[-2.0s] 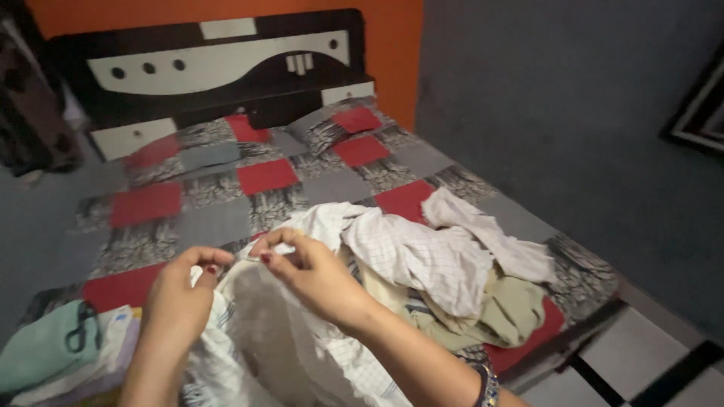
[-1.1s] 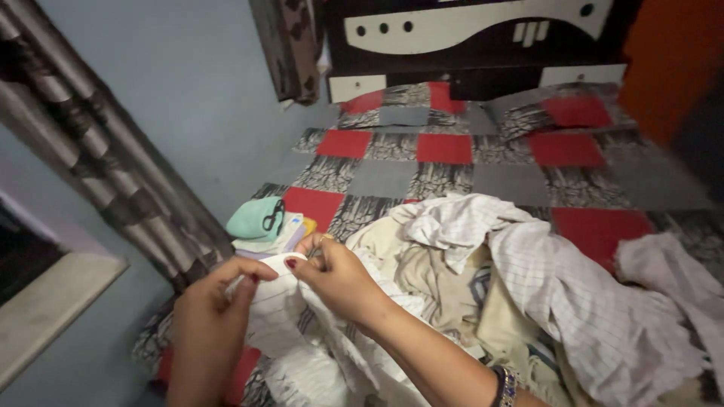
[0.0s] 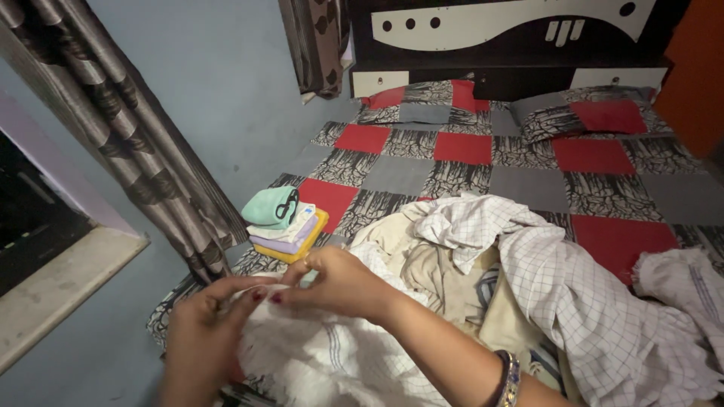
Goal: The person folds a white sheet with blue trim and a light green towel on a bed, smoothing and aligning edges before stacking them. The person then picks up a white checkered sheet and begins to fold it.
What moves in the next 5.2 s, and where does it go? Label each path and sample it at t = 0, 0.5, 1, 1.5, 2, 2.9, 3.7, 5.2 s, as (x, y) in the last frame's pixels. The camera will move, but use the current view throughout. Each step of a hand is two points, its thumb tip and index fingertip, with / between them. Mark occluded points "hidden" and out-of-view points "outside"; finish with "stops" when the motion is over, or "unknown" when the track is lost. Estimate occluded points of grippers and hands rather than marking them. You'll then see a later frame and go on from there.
white checkered sheet with blue stripes and fringe: (328, 356) (313, 367) (245, 365) (131, 374) (61, 335) hidden hidden hidden
left hand: (260, 298)/(266, 285) (198, 307)/(210, 289) (74, 322)/(95, 291) outside outside unknown
right hand: (285, 302)/(287, 299) (242, 329)/(247, 314) (212, 301)/(211, 289) (184, 328)/(172, 316) (157, 252)/(161, 244) unknown

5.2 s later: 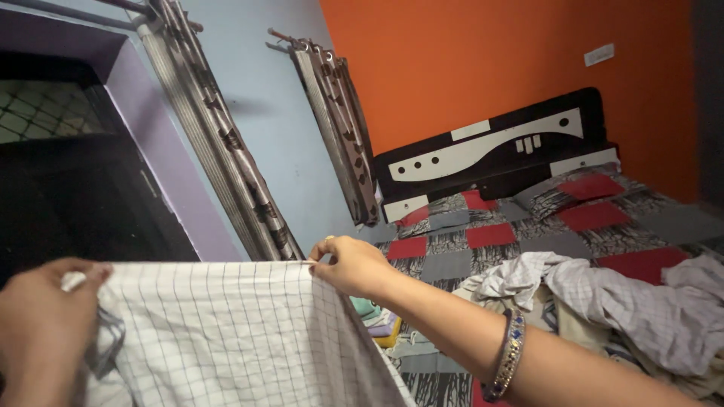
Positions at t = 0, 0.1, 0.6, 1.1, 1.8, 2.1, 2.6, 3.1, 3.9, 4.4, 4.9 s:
white checkered sheet with blue stripes and fringe: (232, 337) (246, 345) (309, 352) (278, 336) (267, 334) (307, 339) (313, 334) (277, 317) (274, 314) (277, 320) (345, 327)
left hand: (112, 268)/(95, 271) (140, 303)/(111, 288) (305, 277)/(294, 286) (228, 240)/(227, 240) (176, 258)/(165, 265) (231, 303)/(218, 304) (308, 267)/(301, 275) (244, 225)/(240, 233) (225, 230)/(217, 237) (215, 257)/(211, 265) (341, 266)/(337, 268)
right hand: (310, 269)/(312, 265) (307, 272)/(312, 269) (297, 270)/(312, 274) (310, 305)/(313, 297) (335, 281)/(333, 277) (321, 263)/(315, 260) (315, 267)/(321, 281) (317, 290)/(322, 290) (331, 285)/(337, 280) (327, 282)/(345, 286) (316, 256)/(327, 267)

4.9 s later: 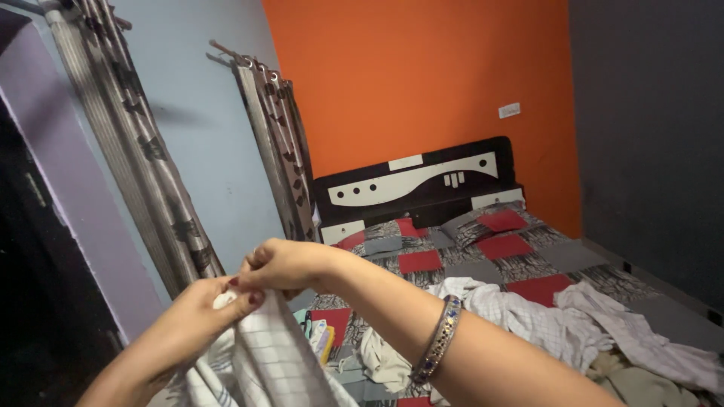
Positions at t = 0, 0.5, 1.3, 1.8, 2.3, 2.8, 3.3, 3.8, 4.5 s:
white checkered sheet with blue stripes and fringe: (260, 356) (233, 339) (201, 324) (217, 337) (218, 336) (203, 325) (225, 327) (262, 344) (225, 308)
left hand: (259, 292)/(256, 295) (236, 256)/(230, 258) (176, 237)/(167, 244) (210, 259)/(203, 258) (201, 250)/(197, 251) (160, 241)/(148, 242) (129, 274)/(128, 277) (175, 314)/(161, 302) (162, 221)/(166, 223)
right hand: (234, 283)/(245, 294) (240, 278)/(250, 290) (240, 311)/(246, 297) (222, 306)/(238, 290) (220, 335)/(247, 324) (247, 321)/(260, 307) (296, 251)/(286, 248) (265, 287)/(265, 282) (282, 306)/(299, 272)

